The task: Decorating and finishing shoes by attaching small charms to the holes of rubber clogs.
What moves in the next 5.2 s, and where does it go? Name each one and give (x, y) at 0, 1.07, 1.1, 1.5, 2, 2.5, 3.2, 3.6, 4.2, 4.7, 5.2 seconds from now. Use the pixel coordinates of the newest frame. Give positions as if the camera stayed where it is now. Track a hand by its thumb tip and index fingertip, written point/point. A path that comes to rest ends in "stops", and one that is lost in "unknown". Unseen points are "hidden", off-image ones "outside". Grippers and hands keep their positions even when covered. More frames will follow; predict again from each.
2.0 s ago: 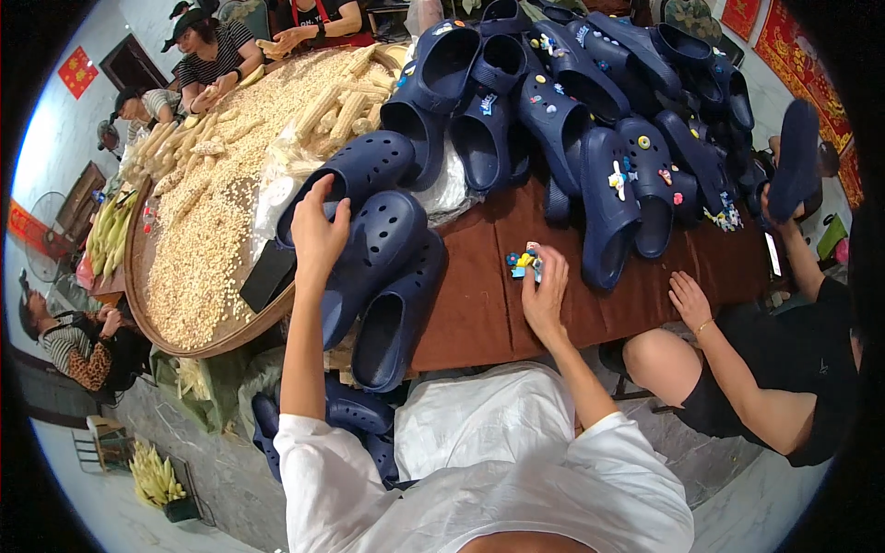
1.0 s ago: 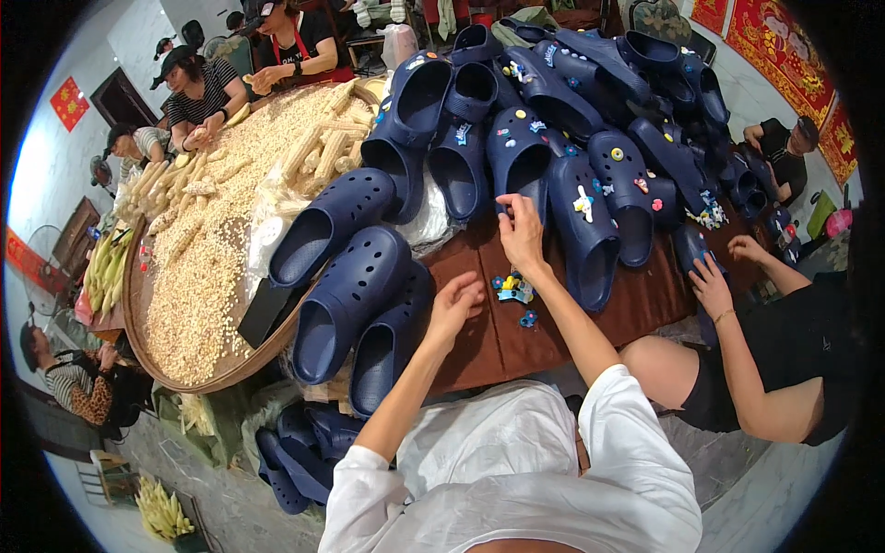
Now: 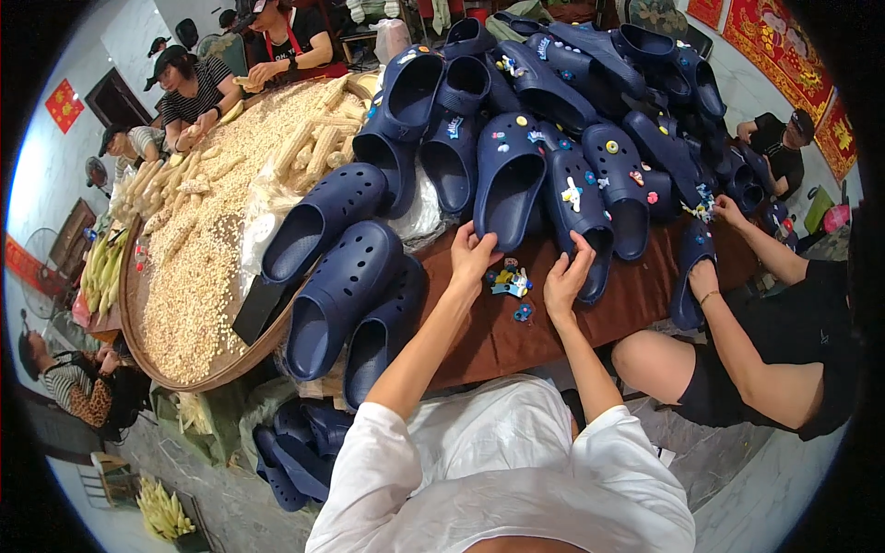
navy clog with Alice charm set: (507, 180) (424, 346) (421, 345) (426, 330) (425, 322) (423, 329) (421, 331) (418, 327) (420, 328) (419, 327) (410, 331)
blue Alice lettering charm: (535, 135) (467, 301) (467, 301) (467, 301) (467, 301) (467, 301) (467, 301) (467, 304) (493, 283) hidden hidden
round yellow charm: (521, 120) (449, 286) (449, 286) (449, 286) (449, 286) (449, 286) (449, 286) (449, 286) (449, 286) (455, 288) (464, 284)
left hand: (493, 234)/(481, 222) (431, 413)/(412, 391) (428, 411)/(409, 388) (466, 332)/(472, 323) (471, 339)/(467, 330) (471, 340)/(465, 331) (476, 335)/(472, 332) (475, 337)/(473, 331) (477, 336)/(473, 338) (475, 336)/(469, 343) (473, 334)/(463, 344)
right hand: (565, 254)/(574, 234) (485, 322)/(484, 316) (485, 322)/(482, 317) (469, 322)/(481, 317) (472, 322)/(486, 320) (481, 317)/(488, 315) (514, 289)/(512, 284) (471, 309)/(476, 293) (484, 282)/(494, 268) (451, 290)/(462, 284) (459, 282)/(471, 279)

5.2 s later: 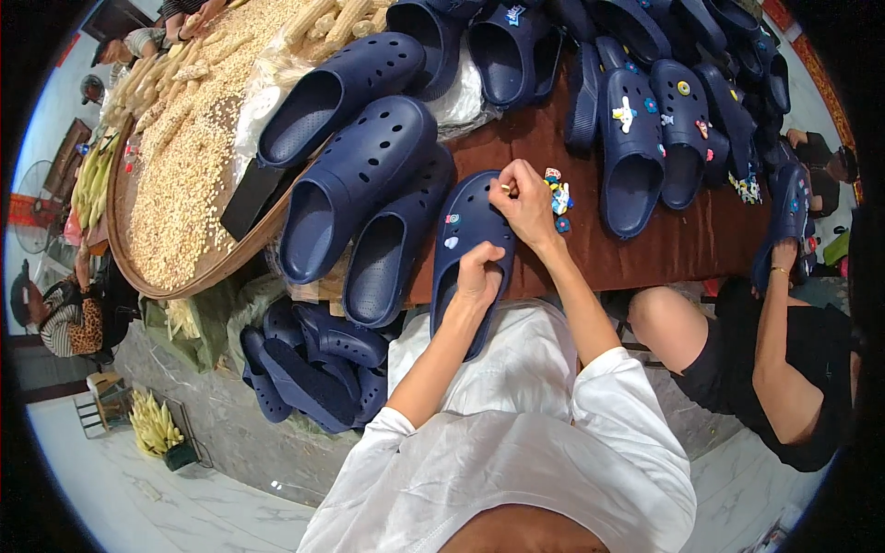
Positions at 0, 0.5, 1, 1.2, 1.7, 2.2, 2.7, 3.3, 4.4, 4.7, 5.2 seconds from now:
navy clog with Alice charm set: (472, 246) (474, 250) (463, 252) (466, 253) (459, 253) (460, 254) (460, 252) (456, 253) (367, 356) (280, 370) (296, 357)
round yellow charm: (505, 188) (544, 185) hidden hidden hidden hidden hidden hidden hidden hidden hidden
small pink and blue charm: (452, 218) (452, 218) (461, 220) (474, 222) (478, 219) (549, 177) hidden hidden hidden hidden hidden
pale blue heart charm: (451, 242) (451, 242) (451, 242) (451, 242) (451, 242) (451, 242) (451, 242) (466, 256) hidden hidden hidden
left hand: (499, 247)/(487, 257) (475, 236)/(482, 224) (454, 252)/(461, 235) (470, 260)/(472, 237) (463, 257)/(472, 235) (442, 256)/(456, 236) (446, 261)/(458, 253) (448, 266)/(464, 252) (316, 393)/(329, 363) (282, 409)/(284, 395) (288, 385)/(292, 372)
right hand: (491, 184)/(505, 184) (548, 183)/(556, 180) (462, 233)/(472, 212) (463, 233)/(487, 214) (467, 218)/(482, 212) (534, 193)/(534, 193) (486, 233)/(507, 226) (463, 253)/(482, 243) (541, 205)/(546, 187) (532, 214)/(536, 196) (517, 231)/(517, 219)

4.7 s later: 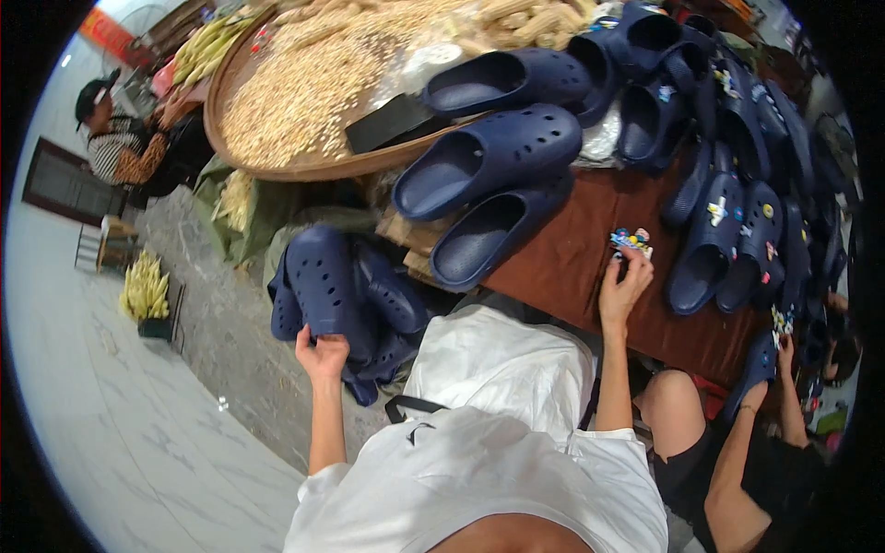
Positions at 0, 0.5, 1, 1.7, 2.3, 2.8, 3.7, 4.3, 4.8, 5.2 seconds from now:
navy clog with Alice charm set: (324, 290) (334, 290) (347, 290) stops
navy clog with bunny and flower charm set: (707, 242) (707, 242) (707, 242) (713, 245) (679, 245) (600, 272) (582, 289) (578, 287) (576, 288) (592, 286)
white bunny charm: (716, 210) (716, 210) (716, 210) (716, 210) (681, 212) (584, 238) (577, 247) (575, 243) (566, 227) (605, 233)
blue flower charm: (741, 213) (741, 213) (741, 213) (741, 213) (715, 209) (624, 246) stops
left hand: (304, 326)/(313, 315) (311, 312)/(321, 302) (327, 299)/(344, 302) (388, 298)/(372, 274) (491, 313)/(506, 306) (571, 261)/(573, 229) (586, 261)/(572, 223) (585, 247)/(563, 238) (566, 228)/(555, 230) (608, 240)/(611, 231)
right hand: (615, 262)/(625, 248) (598, 270)/(603, 259) (613, 271)/(617, 262) (676, 256)/(696, 254) (645, 266)/(659, 261) (555, 294)/(569, 286) (589, 280)/(613, 270) (596, 267)/(609, 269) (598, 268)/(607, 272) (595, 257)/(614, 231)

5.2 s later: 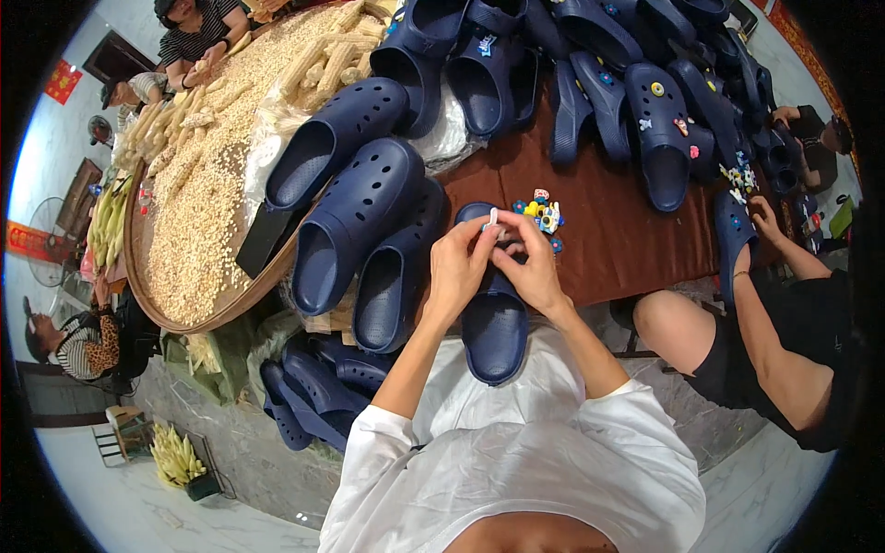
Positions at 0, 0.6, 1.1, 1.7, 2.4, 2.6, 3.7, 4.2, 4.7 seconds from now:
navy clog with bunny and flower charm set: (492, 293) (492, 293) (490, 295) (489, 292) (491, 284) (489, 286) (481, 281) (529, 239) (550, 172)
white bunny charm: (491, 221) (535, 216) hidden hidden hidden hidden hidden hidden hidden
left hand: (493, 230)/(493, 218) (506, 336)/(507, 321) (504, 276)/(508, 273) (504, 276)/(504, 268) (506, 276)/(505, 267) (503, 278)/(499, 279) (467, 262)/(482, 247) (521, 245)/(538, 235) (519, 289)/(525, 273)
right hand: (491, 251)/(495, 216) (539, 244)/(542, 231) (507, 269)/(526, 266) (543, 249)/(542, 253) (492, 228)/(517, 214) (498, 227)/(513, 220) (526, 280)/(531, 265) (546, 306)/(563, 277) (574, 218)/(587, 195)

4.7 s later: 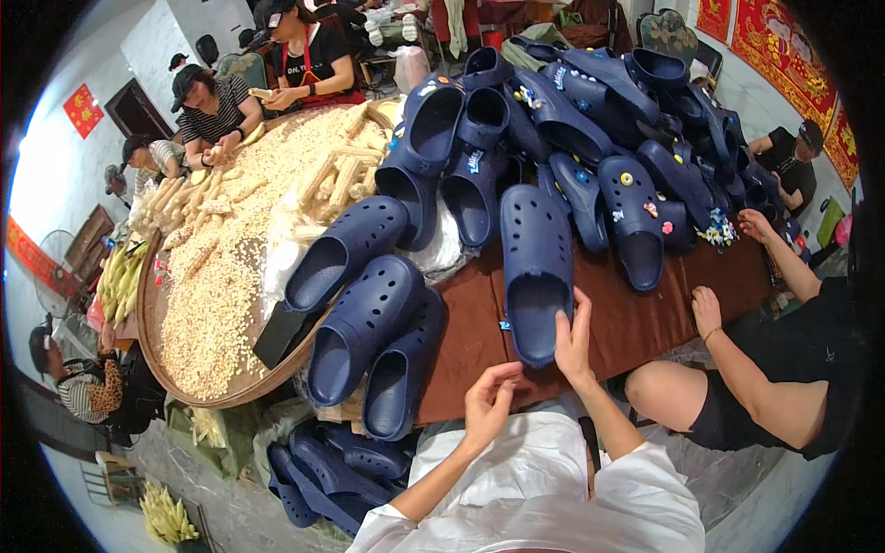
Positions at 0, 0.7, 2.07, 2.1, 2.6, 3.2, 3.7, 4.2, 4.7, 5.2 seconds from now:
navy clog with bunny and flower charm set: (536, 274) (533, 217) stops
navy clog with colorful charm set: (430, 124) (430, 124) (428, 152) (430, 158) (488, 331) (478, 374) stops
round yellow-green charm: hidden hidden hidden hidden (520, 279) (501, 331) (501, 331) (501, 331) (504, 330) hidden
white bunny charm: hidden hidden hidden hidden (479, 302) (460, 358) stops
left hand: (512, 381)/(517, 366) (451, 378)/(458, 365) (460, 357)/(466, 347) (459, 357)/(466, 347) (446, 363)/(450, 350) (451, 380)/(450, 362) (471, 348)/(472, 334) (467, 348)/(466, 340) (466, 355)/(460, 344) (468, 360)/(459, 346)
right hand: (560, 313)/(571, 290) (543, 242)/(566, 223) (446, 213)/(443, 194) (449, 225)/(446, 206) (510, 429)/(501, 422) (506, 453)/(504, 443) (494, 341)/(509, 340) (521, 336)/(521, 340) (495, 328)/(515, 329) (498, 325)/(512, 327)

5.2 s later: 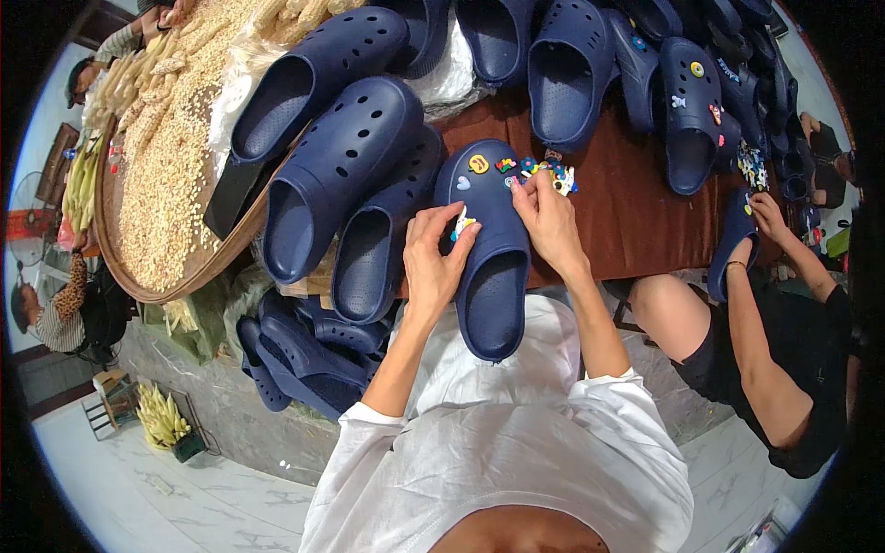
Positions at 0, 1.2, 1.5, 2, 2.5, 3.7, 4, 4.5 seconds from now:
white bunny charm: (462, 225) (464, 227) (463, 215) (454, 214) (526, 222) (574, 179) stops
left hand: (471, 227)/(460, 207) (473, 228)/(467, 220) (466, 226)/(460, 222) (441, 219)/(441, 213) (501, 241)/(500, 224) (474, 180)/(451, 160) (467, 178)/(454, 163) (463, 181)/(458, 177)
right hand: (513, 187)/(528, 192) (500, 246)/(509, 231) (497, 245)/(506, 231) (502, 243)/(510, 229) (531, 222)/(526, 218) (506, 173)/(525, 175) (536, 178)/(542, 178) (513, 166)/(516, 164)

